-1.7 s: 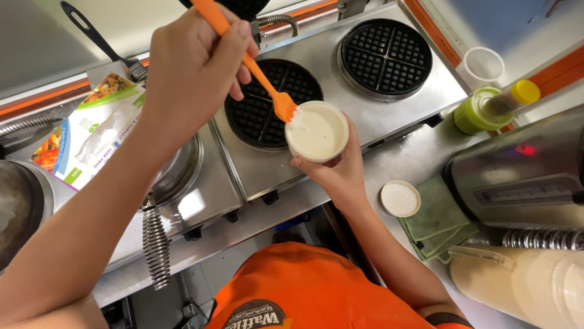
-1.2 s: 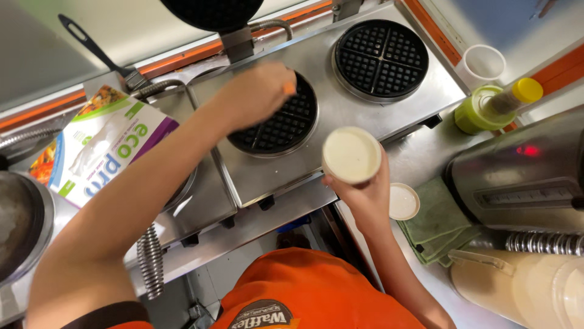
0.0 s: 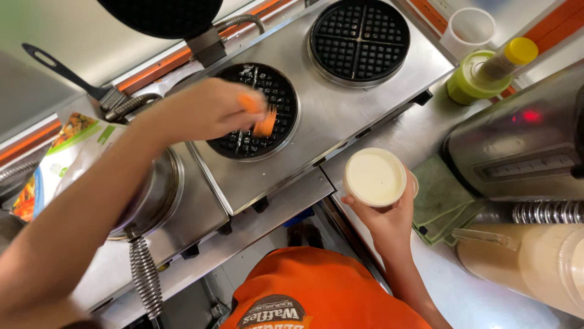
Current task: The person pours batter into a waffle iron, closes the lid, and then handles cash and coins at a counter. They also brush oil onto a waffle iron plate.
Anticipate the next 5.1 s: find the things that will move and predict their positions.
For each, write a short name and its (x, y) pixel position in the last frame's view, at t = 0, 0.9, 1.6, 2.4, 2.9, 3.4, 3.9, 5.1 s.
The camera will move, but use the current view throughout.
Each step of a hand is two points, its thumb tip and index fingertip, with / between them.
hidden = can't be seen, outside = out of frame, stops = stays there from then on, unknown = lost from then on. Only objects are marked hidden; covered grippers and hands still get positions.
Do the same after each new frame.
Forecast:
orange silicone basting brush: (257, 111) (274, 67) (244, 111) (237, 107) (229, 85) (242, 84) (226, 83) (272, 93)
left hand: (255, 113)/(250, 112) (280, 69)/(278, 71) (243, 101)/(245, 104) (240, 99)/(236, 102) (242, 83)/(239, 84) (248, 86)/(240, 87) (237, 86)/(235, 85) (278, 96)/(272, 97)

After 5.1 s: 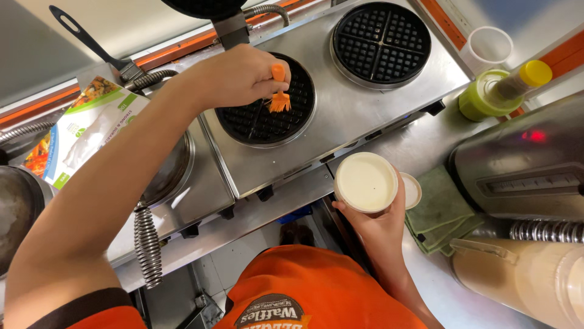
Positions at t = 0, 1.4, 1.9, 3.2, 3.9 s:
orange silicone basting brush: (279, 87) (248, 59) (269, 58) (264, 66) (271, 55)
left hand: (285, 92)/(279, 92) (251, 57)/(248, 55) (273, 61)/(271, 60) (266, 61)/(263, 63) (276, 44)/(270, 55)

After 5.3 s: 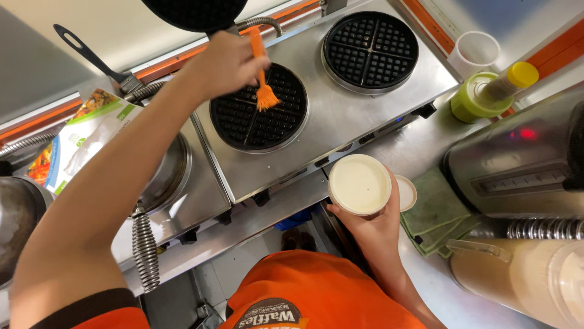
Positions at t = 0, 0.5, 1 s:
orange silicone basting brush: (261, 71) (297, 71) (277, 76)
left hand: (266, 65)/(260, 67) (299, 58)/(292, 66) (286, 68)/(281, 72)

